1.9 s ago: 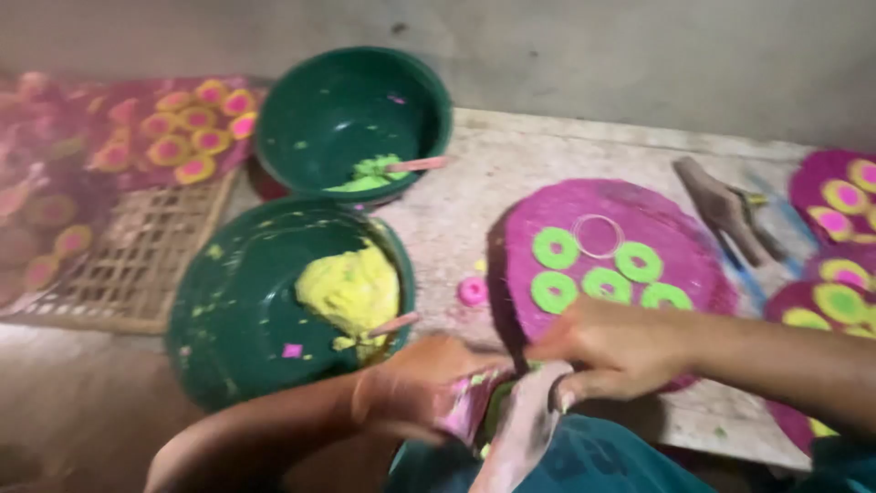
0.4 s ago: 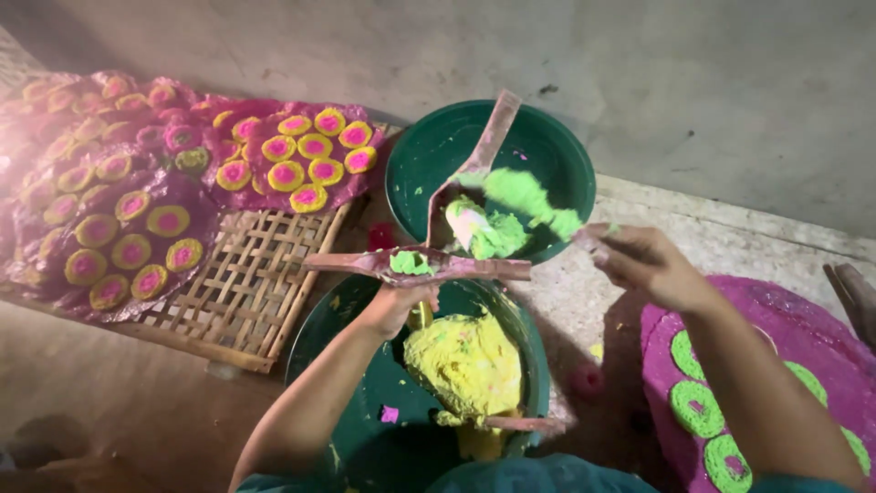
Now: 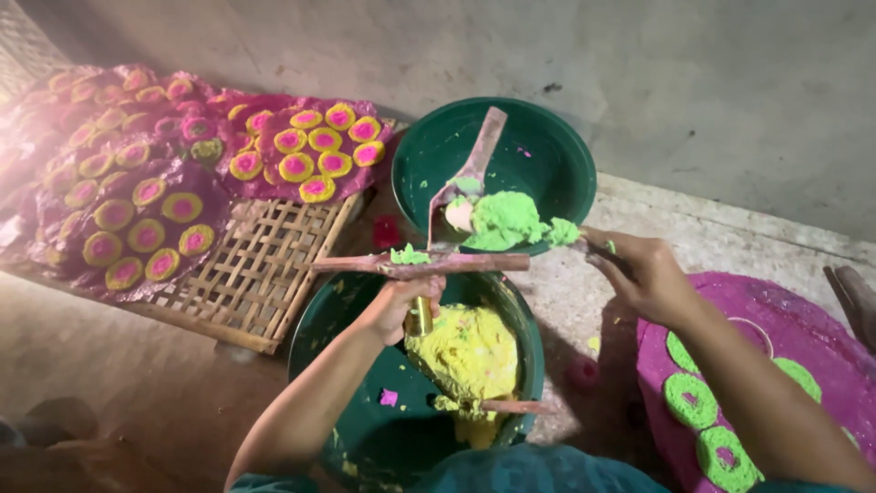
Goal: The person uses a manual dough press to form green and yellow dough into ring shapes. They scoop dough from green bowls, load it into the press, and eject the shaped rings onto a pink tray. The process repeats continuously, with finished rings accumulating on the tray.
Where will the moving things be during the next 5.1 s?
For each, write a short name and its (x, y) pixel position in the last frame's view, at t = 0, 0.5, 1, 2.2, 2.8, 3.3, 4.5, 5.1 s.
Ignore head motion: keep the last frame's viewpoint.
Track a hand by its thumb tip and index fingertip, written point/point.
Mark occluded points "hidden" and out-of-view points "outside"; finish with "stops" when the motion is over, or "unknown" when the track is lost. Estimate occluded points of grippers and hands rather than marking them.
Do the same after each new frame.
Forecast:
reddish wooden dough press (green dough): (427, 252) (446, 275) (384, 281) (379, 282) (370, 276) (379, 262) (281, 253) (564, 374)
wooden spatula (green dough): (561, 236) (512, 281) (459, 291) (475, 354) (447, 336) (456, 315) (523, 206) (532, 207)
left hand: (435, 288)/(441, 283) (440, 296)/(425, 262) (408, 301)/(383, 261) (398, 312)/(385, 284) (386, 285)/(369, 261) (391, 283)/(370, 261) (311, 285)/(302, 269) (554, 409)/(558, 364)
right hand: (595, 263)/(583, 235) (552, 299)/(526, 279) (519, 326)/(477, 291) (487, 346)/(483, 363) (492, 363)/(466, 332) (497, 329)/(472, 312) (514, 208)/(503, 190) (704, 348)/(689, 306)

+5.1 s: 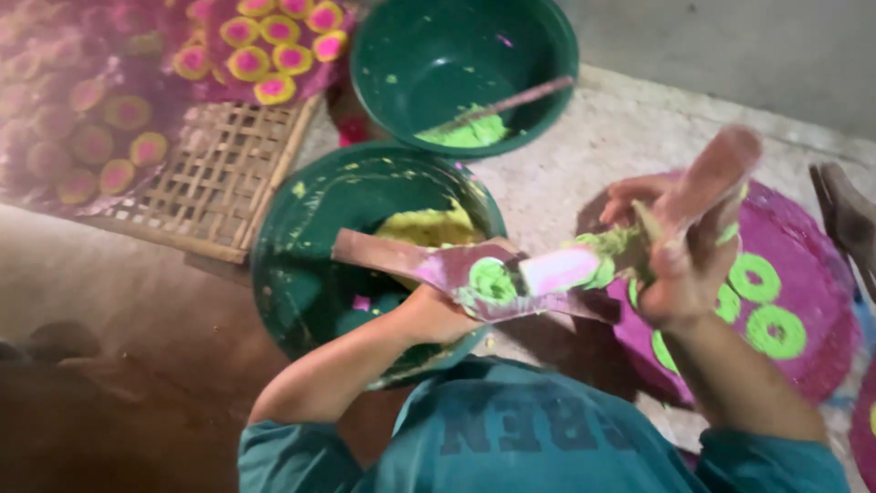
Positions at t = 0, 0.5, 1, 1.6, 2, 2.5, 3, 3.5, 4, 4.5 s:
reddish wooden dough press (green dough): (527, 277) (698, 400) outside (829, 385) (724, 355) (764, 312) (705, 293) (717, 284) (753, 314) outside
round pink tray: (739, 285) (739, 285) (688, 304) (650, 301) (700, 294) stops
left hand: (518, 312)/(524, 268) (650, 419)/(668, 384) (670, 205)/(653, 207) (564, 334)/(549, 303) (620, 249)/(681, 229) (657, 232)/(689, 208) (601, 211)/(627, 207) (627, 193)/(652, 195) (654, 229)/(693, 232) (641, 356)/(651, 284)
right hand: (669, 242)/(660, 200) (724, 453)/(762, 407) outside/(864, 469) (819, 487)/(759, 420) (795, 420)/(682, 416) (829, 366)/(763, 386) (749, 335)/(711, 372) (746, 332)/(734, 367) (797, 371)/(783, 408) outside/(844, 369)

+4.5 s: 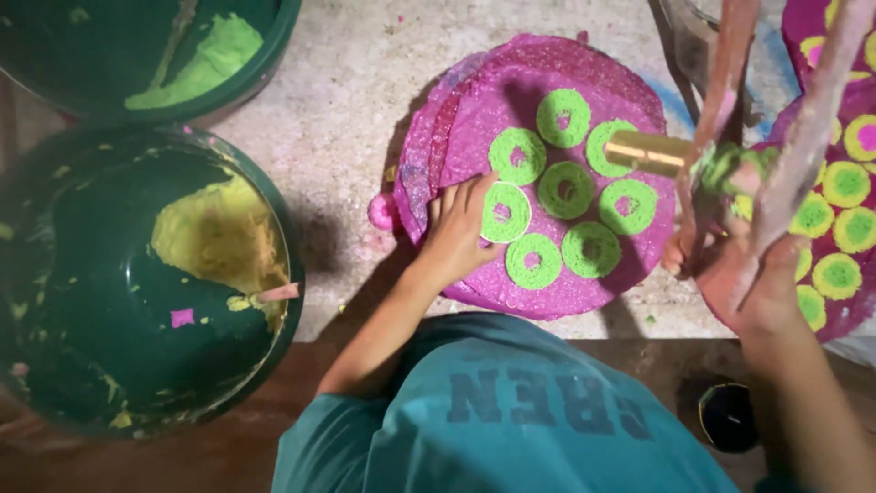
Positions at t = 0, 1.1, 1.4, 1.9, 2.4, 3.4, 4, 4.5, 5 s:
reddish wooden dough press (green dough): (732, 164) outside stops
dark wooden dough press (yellow dough): (701, 55) (687, 32) (720, 23) (539, 165) (503, 155) outside (29, 317) (31, 356) (28, 357)
wooden spatula (yellow dough): (268, 296) (268, 296) (268, 296) (268, 296) (268, 296) (268, 296) (268, 296) (242, 240) (245, 267)
thin white guide ring: (501, 212) (373, 269) (359, 250) stops
left hand: (505, 247)/(494, 168) (398, 274)/(350, 230) (452, 192)/(438, 146) (424, 58)/(442, 90) (401, 64)/(416, 93) (246, 422)/(263, 372) (130, 322)/(120, 296) (96, 315)/(28, 323) (94, 315)/(33, 320)
right hand: (817, 237)/(685, 207) (668, 81)/(736, 43) (714, 92)/(733, 88) (588, 168)/(592, 209) (550, 164)/(561, 178) (291, 490)/(328, 440) (195, 212)/(168, 177) (314, 205)/(321, 205) (301, 239)/(305, 244)

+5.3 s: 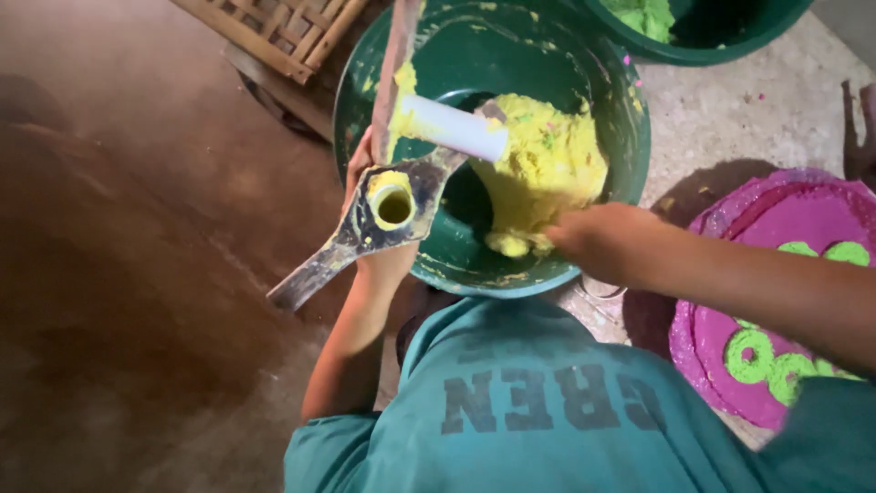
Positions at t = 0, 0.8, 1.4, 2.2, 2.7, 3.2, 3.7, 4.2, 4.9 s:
dark wooden dough press (yellow dough): (394, 181) (392, 172) (458, 182) (443, 145) (456, 144) (494, 224) (491, 205) (495, 189) (444, 121)
wooden spatula (yellow dough): (545, 240) (554, 223) (650, 230) (542, 228) (555, 246) (612, 255) (605, 241) (622, 235) (526, 247)
left hand: (432, 179)/(391, 139) (426, 180)/(387, 144) (478, 210)/(460, 149) (472, 175)/(452, 123) (476, 174)/(477, 127) (530, 265)/(523, 176) (522, 248)/(515, 177) (506, 232)/(515, 162) (483, 162)/(450, 86)
right hand: (562, 242)/(568, 244) (591, 234)/(567, 225) (719, 246)/(664, 217) (574, 274)/(545, 216) (572, 272)/(558, 230) (559, 275)/(560, 254) (591, 263)/(592, 256) (594, 263)/(599, 251) (552, 270)/(541, 238)

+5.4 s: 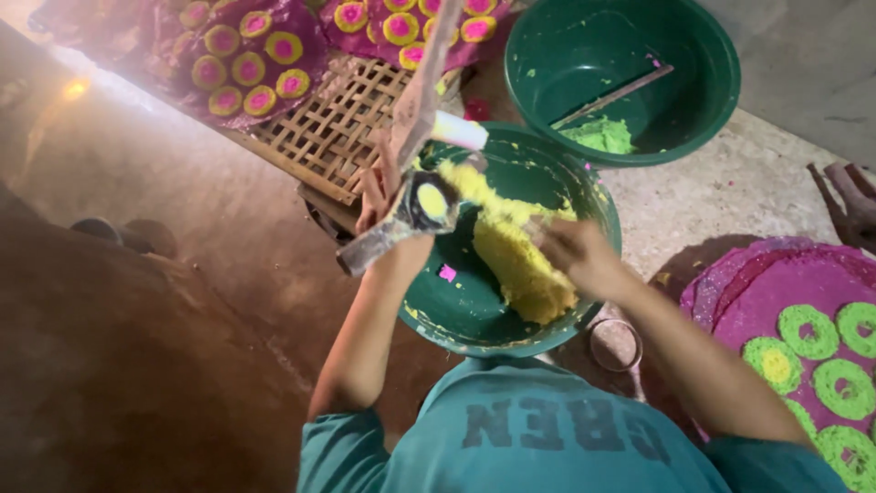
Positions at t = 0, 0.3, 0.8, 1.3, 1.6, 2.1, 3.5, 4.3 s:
dark wooden dough press (yellow dough): (422, 185) (427, 192) (523, 243) (736, 430) (770, 426) outside (830, 398) (803, 325)
wooden spatula (yellow dough): (520, 215) (534, 215) (528, 227) (524, 237) stops
round pink tray: (791, 363) (791, 363) (791, 363) (791, 363) (791, 363) (712, 336) (737, 360) (737, 360)
left hand: (436, 195)/(414, 172) (432, 216)/(388, 153) (506, 309)/(528, 278) (718, 443)/(724, 409) (801, 474)/(808, 446) (681, 235)/(680, 228) (793, 260)/(830, 265) (764, 198)/(801, 205)
right hand: (532, 242)/(524, 239) (558, 234)/(542, 228) (663, 232)/(627, 156) outside/(858, 481) outside/(829, 442) outside outside/(826, 478) (853, 388)/(796, 396)

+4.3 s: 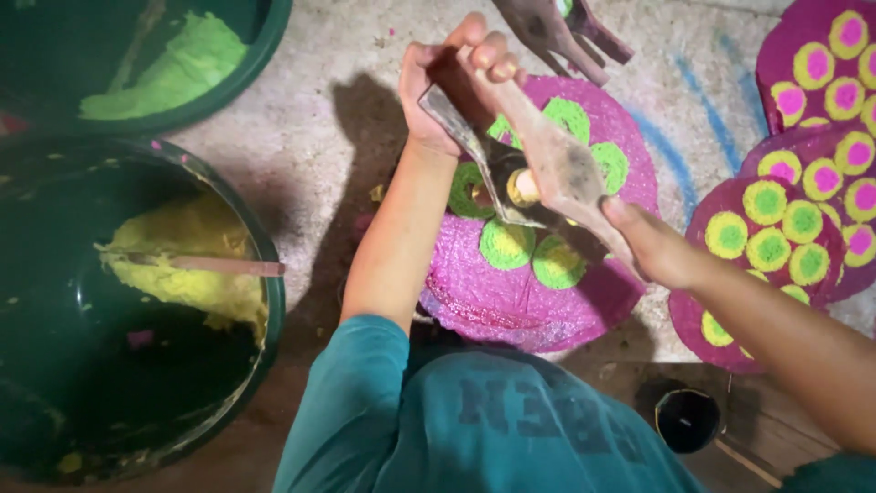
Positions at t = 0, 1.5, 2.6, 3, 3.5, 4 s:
dark wooden dough press (yellow dough): (547, 175) (565, 143) (674, 212) (675, 209) (681, 161) (646, 134)
left hand: (434, 46)/(472, 39) outside/(507, 9) (606, 75)/(631, 87) (625, 89)/(640, 107) (632, 17)/(650, 40) outside/(611, 21)
right hand: (614, 205)/(580, 224) (626, 172)/(596, 201) (727, 247)/(683, 258) (721, 247)/(694, 277) (718, 204)/(684, 233) (688, 173)/(667, 203)

